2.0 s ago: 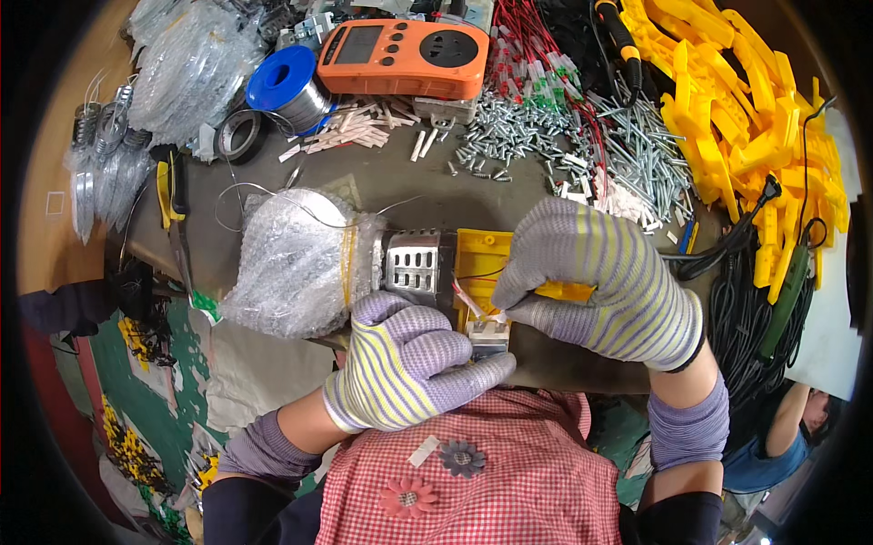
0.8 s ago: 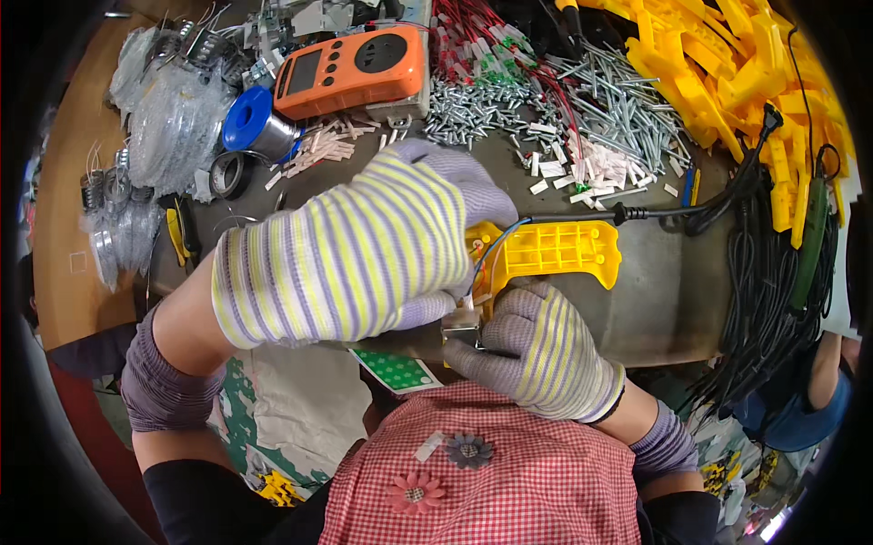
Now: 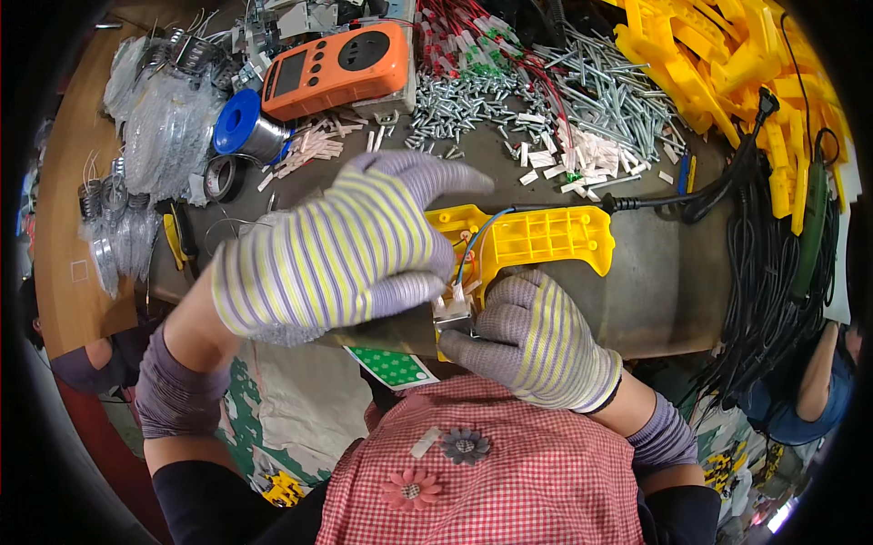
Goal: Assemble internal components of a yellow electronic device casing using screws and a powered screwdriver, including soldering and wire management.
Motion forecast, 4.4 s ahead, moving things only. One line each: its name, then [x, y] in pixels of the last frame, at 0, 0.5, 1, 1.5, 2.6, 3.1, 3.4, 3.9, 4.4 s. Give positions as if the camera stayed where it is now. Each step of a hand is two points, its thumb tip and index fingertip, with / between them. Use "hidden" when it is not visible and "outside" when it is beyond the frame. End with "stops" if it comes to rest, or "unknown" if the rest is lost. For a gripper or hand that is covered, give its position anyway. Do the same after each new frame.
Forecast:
yellow heating tool with bubble-wrapped plate: [461, 238] [419, 254] [439, 252] [439, 249] [418, 244] [410, 244] [416, 243] [429, 251] [439, 240]
black power cord with plug: [709, 195] [751, 171] [751, 213] [616, 158] outside [521, 2] outside outside outside
small metal thermostat with wires: [453, 311] [445, 330] [472, 320] [479, 317] [449, 296] [440, 313] [447, 310] [471, 322] hidden
green sticker sheet: [391, 367] [391, 367] [391, 367] [391, 367] [391, 367] [391, 367] [391, 367] [402, 360] [415, 352]
left hand: [432, 286]/[429, 269] [411, 351]/[415, 337] [460, 347]/[473, 334] [462, 354]/[476, 330] [439, 345]/[436, 331] [427, 344]/[436, 325] [433, 334]/[434, 327] [462, 340]/[455, 318] [380, 381]/[365, 377]
right hand: [470, 362]/[447, 343] [693, 220]/[706, 198] unknown

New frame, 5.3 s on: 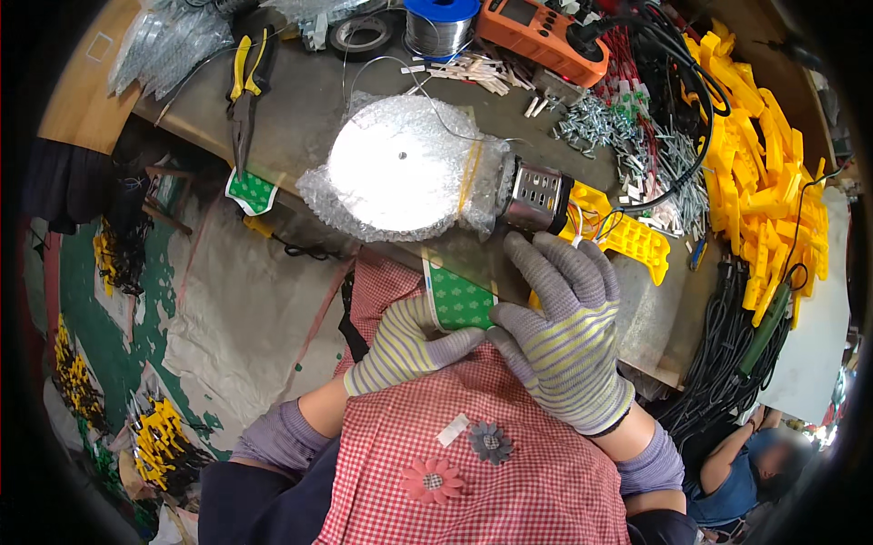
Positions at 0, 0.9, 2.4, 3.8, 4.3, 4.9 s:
yellow heating tool with bubble-wrapped plate: [565, 207] [565, 207] [564, 222] [599, 238] [595, 235] [587, 242]
black power cord with plug: [668, 41] [668, 41] [679, 64] [725, 279] stops
green sticker sheet: [460, 296] [459, 300] [484, 316] stops
left hand: [474, 340]/[486, 307] [474, 341]/[482, 305] [532, 252]/[576, 198] [561, 247]/[599, 242] [552, 249]/[591, 244] [559, 260]/[585, 247]
right hand: [506, 335]/[517, 320] [498, 331]/[510, 323] [619, 27]/[605, 33] [651, 308]/[661, 291] [638, 314]/[649, 293] [625, 283]/[632, 256]

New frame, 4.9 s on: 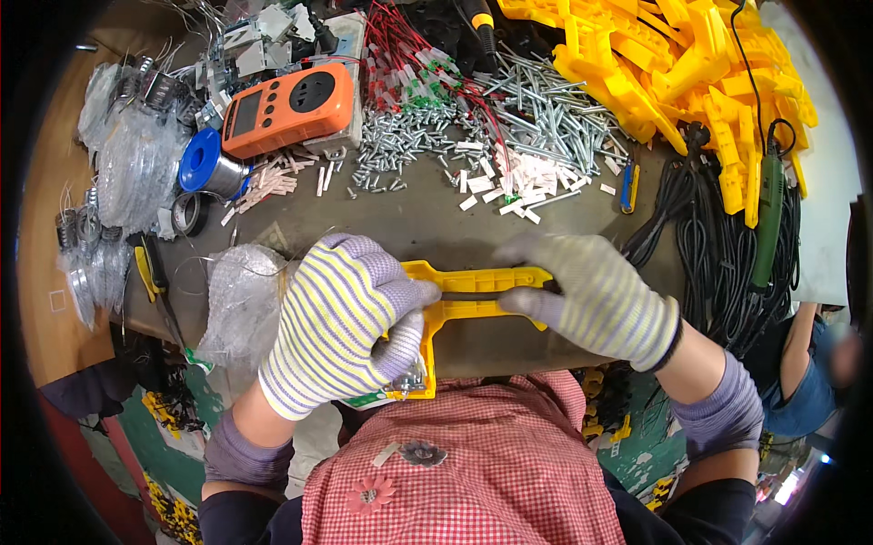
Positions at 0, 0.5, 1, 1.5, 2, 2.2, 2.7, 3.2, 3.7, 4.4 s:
yellow heating tool with bubble-wrapped plate: [420, 293] [404, 291] [379, 278] [371, 290] [375, 291] [368, 291] [368, 291] [368, 291] [368, 291] [377, 291]
small metal thermostat with wires: [409, 375] [409, 375] [409, 375] [423, 351] [412, 365] [416, 360] [425, 348] [411, 352] [417, 350] [426, 348]
left hand: [404, 323]/[427, 295] [385, 307]/[385, 288] [339, 305]/[345, 284] [431, 381]/[414, 344] [414, 392]/[403, 342] [400, 390]/[387, 361] [405, 383]/[403, 370] [386, 378]/[393, 364] [409, 355]/[402, 333] [415, 382]/[407, 348]
right hand: [511, 296]/[512, 258] [457, 288]/[468, 264] [435, 252]/[462, 224] [447, 304]/[432, 271] [433, 376]/[397, 337] [433, 365]/[401, 336] [446, 366]/[420, 338] [435, 364]/[425, 347] [433, 362]/[415, 301] [447, 354]/[418, 303]

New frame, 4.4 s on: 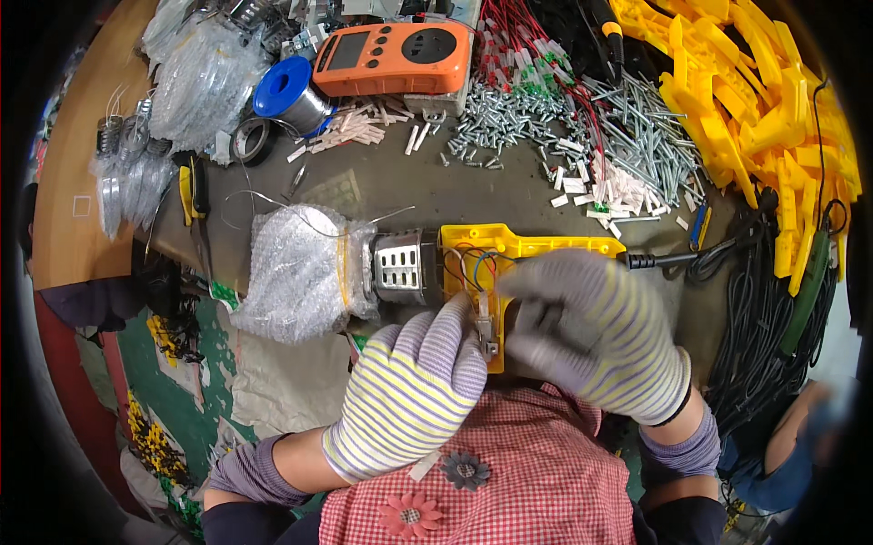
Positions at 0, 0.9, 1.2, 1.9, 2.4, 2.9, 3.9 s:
yellow heating tool with bubble-wrapped plate: [450, 264] [451, 262] [452, 262] [425, 272] [443, 265] stops
yellow casing cover half: hidden hidden hidden [771, 125] [771, 125] [755, 145] [509, 294]
left hand: [460, 368]/[464, 331] [468, 375]/[471, 328] [461, 368]/[468, 329] [452, 367]/[464, 337] [454, 355]/[469, 320] [453, 357]/[469, 326] [468, 364]/[476, 317]
right hand: [514, 346]/[501, 286] [486, 272]/[492, 246] [477, 269]/[486, 239] [460, 293]/[467, 276] [724, 174]/[733, 155] [761, 199]/[780, 180] [534, 309]/[550, 219]

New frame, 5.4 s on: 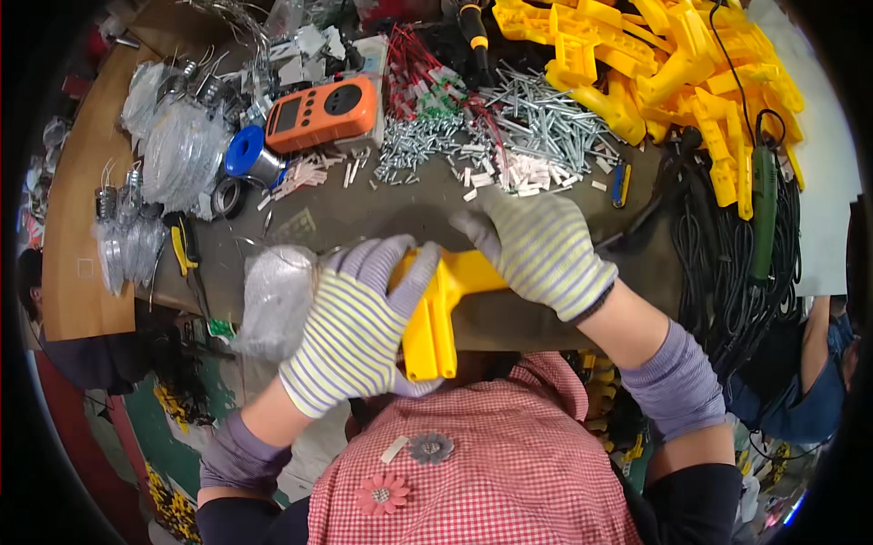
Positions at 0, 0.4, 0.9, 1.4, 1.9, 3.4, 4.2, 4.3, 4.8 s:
yellow casing cover half: [439, 293] [403, 266] [438, 279] stops
long silver screw: hidden hidden hidden [535, 238] [466, 294] stops
left hand: [431, 370]/[431, 244] [538, 368]/[550, 234] [506, 320]/[522, 231] [452, 212]/[468, 194] [475, 248]/[492, 222] [409, 195]/[415, 182] [407, 347]/[404, 332] [417, 384]/[412, 368] [426, 392]/[422, 370]
right hand: [455, 222]/[486, 211] [482, 234]/[499, 222] [527, 143]/[528, 136] [523, 258]/[529, 232] [497, 309]/[498, 296] [528, 208]/[522, 194] [567, 284]/[571, 262] [535, 344]/[541, 321] [474, 379]/[478, 362]

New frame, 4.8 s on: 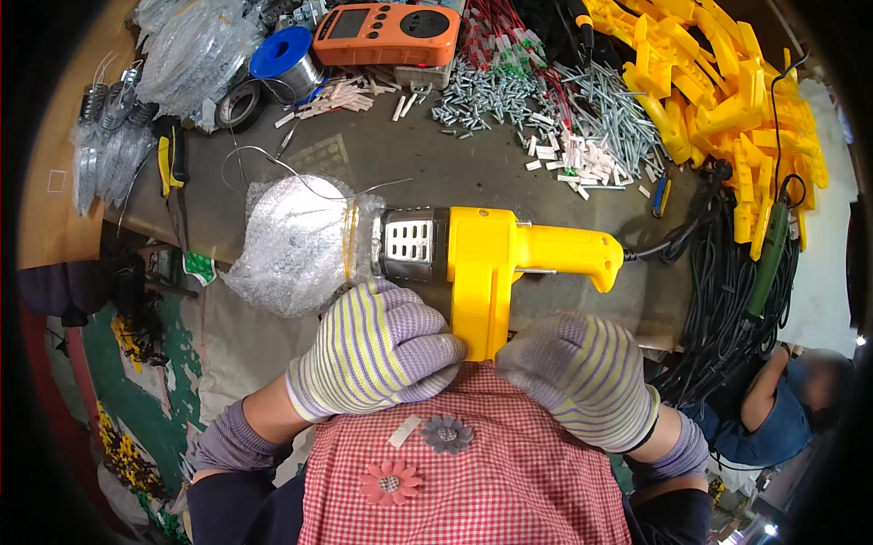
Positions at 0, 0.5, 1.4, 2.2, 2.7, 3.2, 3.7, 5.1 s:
yellow heating tool with bubble-wrapped plate: [447, 245] [447, 245] [421, 239] [420, 240] [435, 237] [432, 239] [433, 241] [451, 201]
yellow casing cover half: [496, 252] [496, 252] [511, 293] [563, 250] [522, 250] [516, 254] [512, 255] [508, 246]
green electric screwdriver: [768, 259] [768, 259] [763, 244] [776, 289] [775, 273] [766, 285] [760, 294] [812, 380]
left hand: [450, 373]/[453, 349] [552, 352]/[564, 328] [557, 282]/[597, 264] [551, 274]/[551, 225] [578, 277]/[585, 243] [562, 278]/[584, 221] [558, 277]/[568, 222] [574, 218]/[548, 191]
right hand: [509, 365]/[517, 347] [574, 343]/[569, 265] [753, 277]/[781, 262] [783, 329]/[764, 201] [789, 324]/[746, 187] [741, 301]/[736, 207] [701, 359]/[701, 262] [805, 364]/[774, 149]

